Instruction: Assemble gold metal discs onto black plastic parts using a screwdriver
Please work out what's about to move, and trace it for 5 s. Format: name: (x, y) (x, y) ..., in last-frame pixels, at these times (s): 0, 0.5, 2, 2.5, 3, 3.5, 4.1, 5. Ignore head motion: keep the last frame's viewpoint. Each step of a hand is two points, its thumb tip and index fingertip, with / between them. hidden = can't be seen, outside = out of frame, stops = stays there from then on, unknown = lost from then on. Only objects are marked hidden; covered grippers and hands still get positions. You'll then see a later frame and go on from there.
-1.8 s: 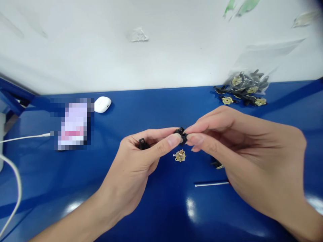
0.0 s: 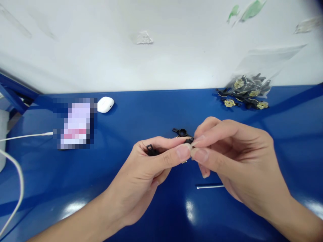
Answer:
black plastic housing with side tabs: (152, 151) (151, 149) (150, 149) (146, 147) (146, 147) (150, 150) (150, 153) (154, 155)
small black plastic insert: (188, 143) (186, 143) (184, 140) (181, 138) (182, 138) (185, 142) (185, 144) (188, 146)
left hand: (204, 147)/(182, 165) (196, 150)/(167, 170) (191, 147)/(170, 167) (184, 134)/(171, 159) (188, 142)/(171, 156) (197, 144)/(177, 166) (195, 140)/(177, 170) (199, 154)/(177, 174)
right hand: (187, 165)/(200, 151) (183, 157)/(190, 143) (196, 138)/(197, 142) (194, 136)/(202, 138) (189, 146)/(205, 145) (185, 154)/(195, 144) (182, 155)/(193, 145) (185, 157)/(195, 153)

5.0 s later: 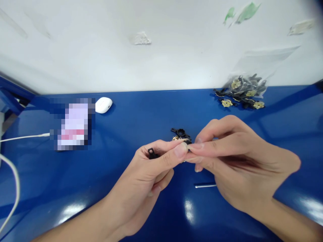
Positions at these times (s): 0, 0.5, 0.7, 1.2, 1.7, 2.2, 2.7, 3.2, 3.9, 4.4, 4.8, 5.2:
black plastic housing with side tabs: (153, 154) (154, 154) (154, 153) (151, 151) (150, 153) (150, 152) (150, 153) (148, 150) (150, 144) stops
left hand: (197, 153)/(176, 173) (196, 145)/(178, 172) (193, 144)/(177, 168) (194, 146)/(172, 170) (193, 149)/(176, 165) (191, 141)/(177, 163) (195, 141)/(177, 167) (205, 151)/(180, 152) (193, 144)/(186, 149) (188, 148)/(185, 144) (189, 153)/(189, 151) (191, 157)/(188, 151)
right hand: (184, 155)/(193, 152) (186, 151)/(188, 154) (184, 153)/(186, 156) (181, 156)/(190, 143) (184, 149)/(193, 145) (184, 150)/(188, 149) (185, 153)/(192, 147) (182, 171)/(186, 136) (187, 150)/(187, 135) (189, 150)/(185, 136) (189, 150)/(184, 138) (187, 157)/(183, 140)

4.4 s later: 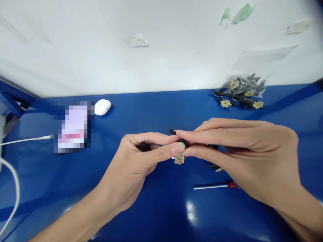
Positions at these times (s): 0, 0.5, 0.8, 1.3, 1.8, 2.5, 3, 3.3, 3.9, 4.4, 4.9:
black plastic housing with side tabs: (144, 147) (146, 147) (146, 147) (147, 150) (147, 150) (162, 137) (178, 138) (175, 143) (176, 146) (174, 148) (173, 149)
small black plastic insert: (183, 143) (185, 147) (185, 150) (188, 159) (187, 157) (186, 140) (187, 138) (186, 142) (185, 143) (184, 146) (183, 146)
left hand: (184, 150)/(181, 146) (185, 155)/(184, 153) (188, 159)/(183, 154) (191, 170)/(185, 157) (191, 169)/(184, 158) (161, 129)/(181, 121) (181, 140)/(179, 128) (184, 138)/(185, 129) (185, 136)/(193, 134) (183, 136)/(193, 138) (181, 135)/(189, 139)
right hand: (185, 152)/(180, 139) (186, 152)/(179, 141) (183, 159)/(177, 144) (184, 170)/(184, 157) (180, 166)/(183, 160) (187, 142)/(189, 138) (192, 137)/(186, 139) (190, 139)/(184, 141) (186, 138)/(182, 139) (185, 141)/(182, 141) (186, 144)/(183, 147)

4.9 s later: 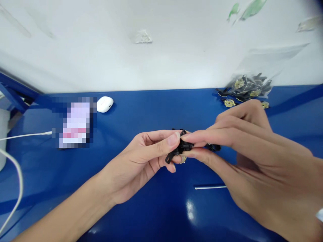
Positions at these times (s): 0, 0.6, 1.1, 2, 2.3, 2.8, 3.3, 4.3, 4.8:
black plastic housing with side tabs: (176, 148) (177, 150) (176, 146) (184, 139) (183, 140) (178, 143) (177, 144) (176, 139) (176, 141)
small black plastic insert: (186, 146) (186, 147) (185, 145) (195, 137) (194, 139) (189, 143) (185, 144) (182, 140) (185, 140)
left hand: (185, 134)/(193, 139) (189, 136)/(191, 141) (187, 132)/(187, 131) (197, 144)/(197, 132) (191, 147)/(195, 134) (192, 156)/(188, 140) (187, 154)/(186, 142) (185, 148)/(186, 135) (188, 153)/(187, 134)
right hand: (190, 143)/(186, 147) (190, 141)/(184, 144) (192, 139)/(185, 144) (199, 134)/(191, 136) (196, 138)/(193, 140) (189, 145)/(189, 148) (184, 146)/(188, 152) (194, 142)/(178, 138) (188, 145)/(182, 134)

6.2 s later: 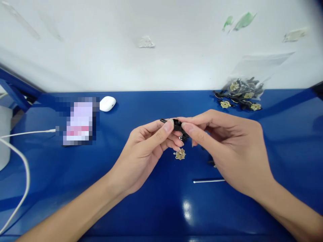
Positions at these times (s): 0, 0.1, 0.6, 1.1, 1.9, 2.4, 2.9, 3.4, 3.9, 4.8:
black plastic housing with side tabs: (176, 126) (177, 127) (180, 127) (181, 134) (182, 129) (189, 131) (192, 137) (184, 140) (178, 138) (179, 129)
small black plastic insert: (178, 124) (180, 125) (182, 124) (183, 132) (183, 126) (193, 133) (195, 139) (187, 144) (179, 140) (178, 137)
left hand: (180, 123)/(185, 134) (181, 122)/(187, 138) (183, 121)/(192, 133) (183, 140)/(186, 143) (186, 133)/(187, 133) (187, 131)/(193, 129) (189, 139)/(196, 134) (185, 136)/(185, 139) (178, 135)/(178, 137) (173, 132)/(183, 123)
right hand: (183, 128)/(179, 129) (185, 129)/(181, 128) (201, 104)/(184, 120) (176, 117)/(180, 140) (180, 120)/(180, 146) (180, 123)/(188, 148) (185, 122)/(187, 147) (177, 128)/(178, 149) (177, 126)/(164, 144) (176, 134)/(168, 140)

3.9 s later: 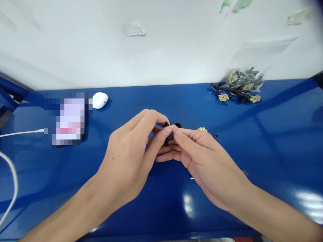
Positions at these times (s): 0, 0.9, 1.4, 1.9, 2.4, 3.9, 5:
black plastic housing with side tabs: (169, 134) (170, 125) (165, 133) (163, 132) (161, 132) (162, 125) hidden
small black plastic insert: (171, 136) (169, 134) (169, 132) (167, 132) (166, 132) (182, 146) (198, 140)
left hand: (170, 131)/(170, 133) (165, 128)/(175, 118) (173, 121)/(176, 120) (172, 120)/(174, 121) (171, 116)/(173, 119) (166, 113)/(171, 115) (170, 182)/(182, 173)
right hand: (167, 121)/(154, 142) (168, 130)/(159, 137) (167, 124)/(164, 143) (165, 125)/(167, 147) (169, 128)/(172, 147) (168, 130)/(182, 160) (186, 127)/(177, 142)

